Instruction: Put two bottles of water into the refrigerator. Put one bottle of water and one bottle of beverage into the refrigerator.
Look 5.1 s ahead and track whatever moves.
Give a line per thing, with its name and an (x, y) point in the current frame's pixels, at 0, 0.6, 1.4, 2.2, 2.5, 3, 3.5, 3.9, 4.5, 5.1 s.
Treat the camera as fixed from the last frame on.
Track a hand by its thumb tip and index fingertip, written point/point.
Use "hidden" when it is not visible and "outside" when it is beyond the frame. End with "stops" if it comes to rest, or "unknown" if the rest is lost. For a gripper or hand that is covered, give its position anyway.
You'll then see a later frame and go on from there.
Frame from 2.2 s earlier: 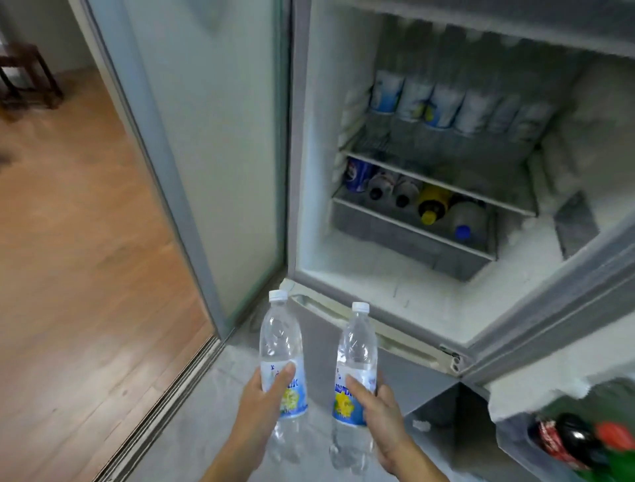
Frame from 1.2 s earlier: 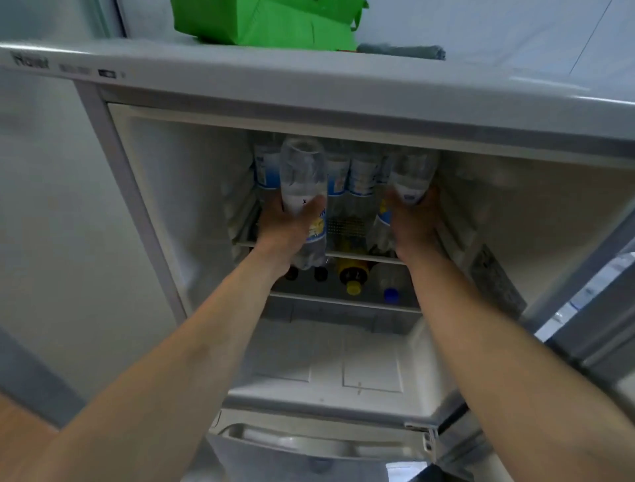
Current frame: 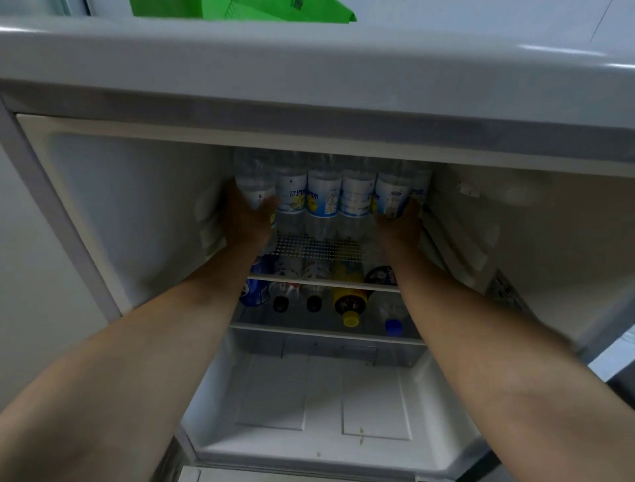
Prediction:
clear water bottle with white cap and lemon label: (256, 194) (254, 203) (248, 210) hidden hidden hidden hidden hidden hidden hidden
left hand: (276, 195)/(244, 179) (251, 238)/(257, 223) (274, 319)/(279, 306) outside outside outside outside outside outside outside
right hand: (377, 209)/(407, 198) (274, 229)/(260, 222) (328, 331)/(322, 322) outside unknown

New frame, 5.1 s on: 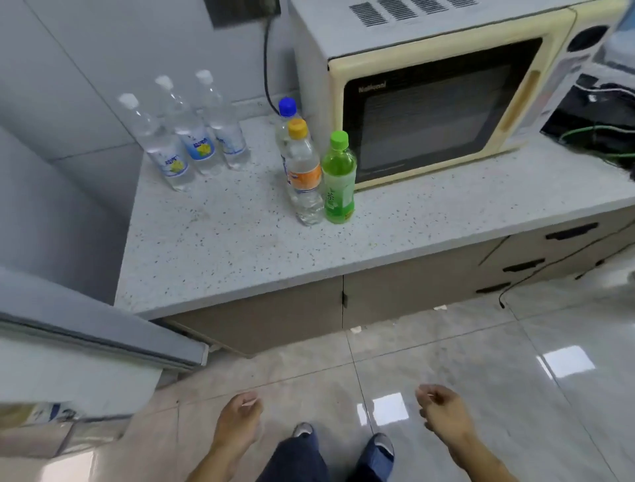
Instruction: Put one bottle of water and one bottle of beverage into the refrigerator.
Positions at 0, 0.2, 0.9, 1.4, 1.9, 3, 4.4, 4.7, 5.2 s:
clear water bottle with white cap and lemon label: (162, 147) (162, 147) (162, 147) (156, 143) (169, 170) (223, 198) outside outside outside
green tea bottle with green cap: (339, 180) (339, 180) (339, 180) (339, 180) (339, 180) (343, 180) (190, 468) outside outside
left hand: (260, 403)/(259, 399) (267, 364)/(265, 359) (184, 197)/(167, 203) (181, 144)/(140, 148) (185, 161)/(150, 161) (249, 201)/(215, 192) outside outside outside
right hand: (419, 398)/(418, 400) (372, 317)/(369, 315) (234, 209)/(238, 202) (242, 214)/(240, 205) (240, 220)/(236, 207) (320, 194)/(342, 175) outside/(180, 472) outside outside

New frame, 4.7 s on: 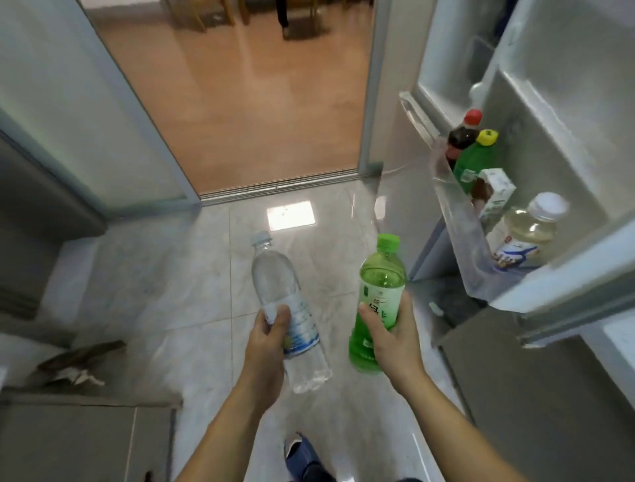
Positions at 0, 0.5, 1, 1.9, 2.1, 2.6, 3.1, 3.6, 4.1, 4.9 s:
clear water bottle with white cap and lemon label: (289, 313) (251, 204) (294, 113) outside outside outside outside outside outside outside
green tea bottle with green cap: (378, 304) (309, 202) (342, 118) (448, 32) (495, 1) outside outside outside outside outside
left hand: (288, 308)/(292, 301) (256, 205)/(259, 208) (297, 116)/(298, 124) outside/(423, 9) outside outside outside outside outside outside
right hand: (361, 309)/(376, 295) (296, 204)/(308, 201) (331, 117)/(341, 121) (436, 30)/(451, 30) outside outside outside outside outside outside

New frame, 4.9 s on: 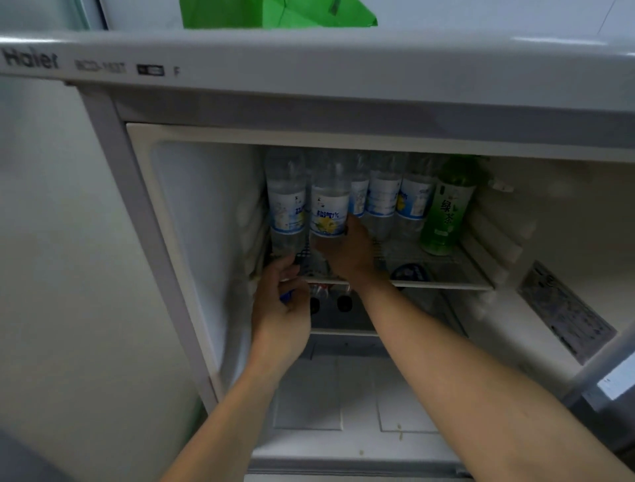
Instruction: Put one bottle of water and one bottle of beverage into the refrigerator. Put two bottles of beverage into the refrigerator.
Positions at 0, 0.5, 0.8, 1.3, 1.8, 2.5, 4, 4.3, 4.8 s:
left hand: (300, 288)/(298, 259) (300, 310)/(294, 286) (310, 326)/(309, 309) outside outside outside outside outside outside
right hand: (310, 238)/(328, 215) (311, 234)/(334, 215) (359, 285)/(367, 272) outside unknown

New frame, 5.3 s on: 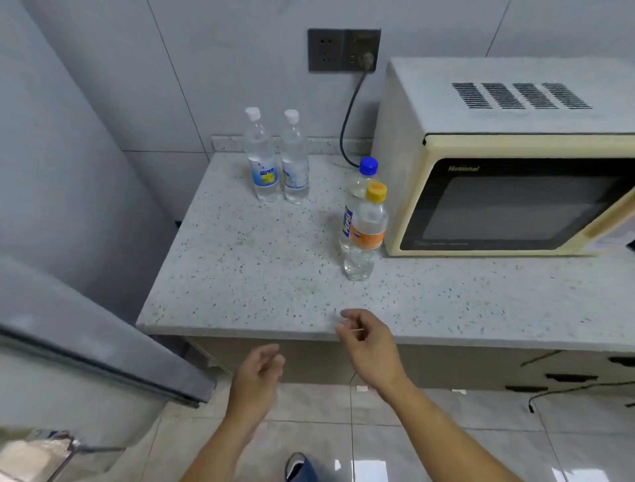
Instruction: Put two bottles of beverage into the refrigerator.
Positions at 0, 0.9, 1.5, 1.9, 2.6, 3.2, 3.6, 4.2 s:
Pepsi bottle with blue cap: (356, 204) (355, 208) (313, 292) outside hidden outside outside outside
Fanta bottle with orange label and yellow cap: (366, 234) (404, 250) (396, 275) (275, 391) outside outside outside outside
left hand: (279, 358)/(280, 347) (377, 219)/(355, 200) (337, 285)/(315, 273) outside/(196, 461) unknown
right hand: (338, 327)/(339, 317) (381, 263)/(404, 239) (381, 289)/(386, 263) (268, 428)/(265, 391) outside outside outside outside

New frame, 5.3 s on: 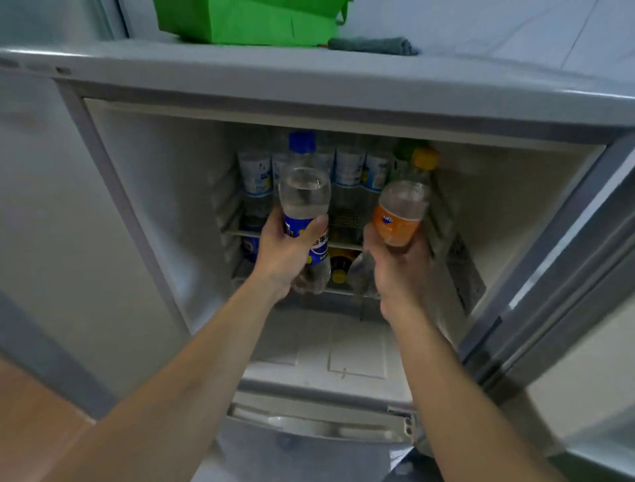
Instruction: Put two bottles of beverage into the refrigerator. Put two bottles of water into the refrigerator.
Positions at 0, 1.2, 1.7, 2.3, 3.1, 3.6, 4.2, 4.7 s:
Pepsi bottle with blue cap: (306, 214) (340, 179) (338, 179) (338, 175) hidden hidden hidden hidden
Fanta bottle with orange label and yellow cap: (396, 221) (372, 182) (370, 181) (368, 179) hidden hidden hidden hidden
left hand: (325, 218)/(307, 202) (348, 198)/(330, 180) (321, 210)/(325, 200) (292, 244)/(293, 236) outside outside outside outside
right hand: (365, 226)/(389, 216) (360, 201)/(368, 201) (361, 205)/(375, 203) (363, 231)/(371, 224) outside outside outside unknown

